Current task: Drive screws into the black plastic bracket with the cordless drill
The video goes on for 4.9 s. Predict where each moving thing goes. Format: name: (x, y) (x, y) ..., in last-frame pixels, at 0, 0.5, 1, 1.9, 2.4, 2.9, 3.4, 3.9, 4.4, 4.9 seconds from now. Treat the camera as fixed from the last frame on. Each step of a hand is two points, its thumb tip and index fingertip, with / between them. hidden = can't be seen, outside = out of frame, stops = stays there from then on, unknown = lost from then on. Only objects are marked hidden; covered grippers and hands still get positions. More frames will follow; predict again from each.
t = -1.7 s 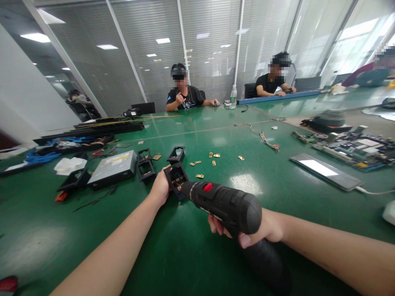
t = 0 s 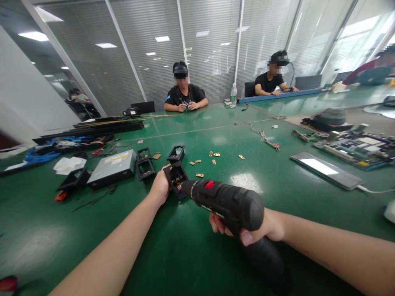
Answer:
black cordless drill: (230, 204) (229, 205) (230, 205) (231, 201) (237, 193) (227, 208) (227, 210) (228, 209) (226, 219) (222, 218)
right hand: (247, 257)/(216, 227) (246, 257)/(219, 231) (247, 259)/(218, 229) (244, 245)/(212, 220) (241, 222)/(215, 195) (223, 241)/(209, 196) (226, 246)/(213, 211) (232, 258)/(229, 246) (249, 278)/(239, 255) (233, 285)/(229, 258)

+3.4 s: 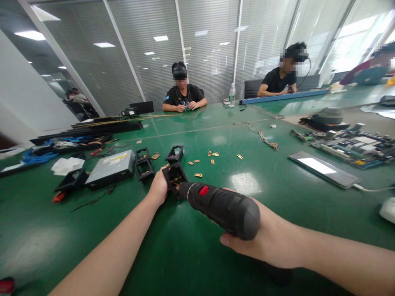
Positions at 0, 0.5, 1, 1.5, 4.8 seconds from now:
black cordless drill: (225, 210) (225, 209) (223, 219) (219, 218) (223, 215)
right hand: (224, 245)/(211, 211) (230, 257)/(226, 245) (246, 277)/(237, 254) (230, 284)/(227, 257) (238, 287)/(241, 268)

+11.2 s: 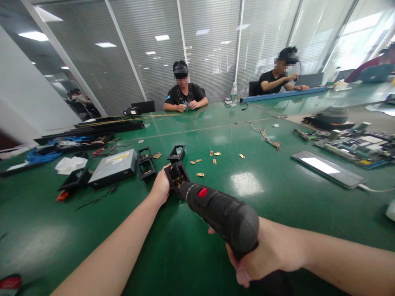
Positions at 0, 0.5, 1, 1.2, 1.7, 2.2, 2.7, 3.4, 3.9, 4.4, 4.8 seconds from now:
black cordless drill: (224, 216) (230, 211) (227, 213) (226, 215) stops
right hand: outside/(235, 267) (243, 286)/(226, 254) (244, 294)/(233, 265) (243, 291)/(239, 268) (245, 295)/(237, 263) (242, 290)/(238, 267) (240, 288)/(238, 269) (241, 286)/(238, 267) (240, 290)/(241, 267) (239, 288)/(241, 269) (242, 290)/(239, 268)

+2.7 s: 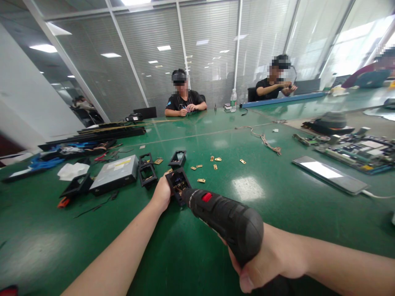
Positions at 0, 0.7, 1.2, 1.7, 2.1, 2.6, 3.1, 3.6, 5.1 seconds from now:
right hand: outside/(242, 280) outside/(241, 278) outside/(245, 278) outside/(244, 280) outside/(242, 279) outside/(245, 280) outside/(244, 279) outside/(244, 281) outside/(233, 272)

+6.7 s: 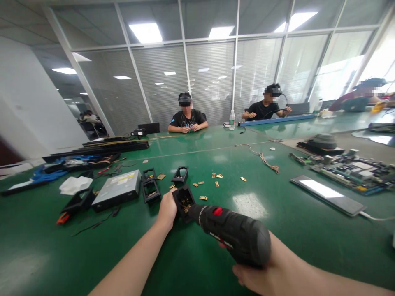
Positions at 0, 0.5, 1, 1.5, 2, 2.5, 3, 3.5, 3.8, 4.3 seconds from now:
black cordless drill: (237, 234) (238, 234) (230, 232) (222, 238) (224, 240) (226, 239) (229, 243) (232, 247) (231, 241) (236, 232)
left hand: (180, 189)/(180, 196) (182, 190)/(187, 188) (178, 188)/(188, 187) (182, 185)/(189, 187) stops
right hand: (238, 277)/(214, 227) (231, 292)/(211, 234) (227, 288)/(217, 253) (222, 292)/(220, 268) (220, 292)/(221, 268) (222, 293)/(221, 263) (219, 293)/(221, 263) (220, 276)/(224, 263) (224, 286)/(227, 270) (229, 275)/(224, 253)

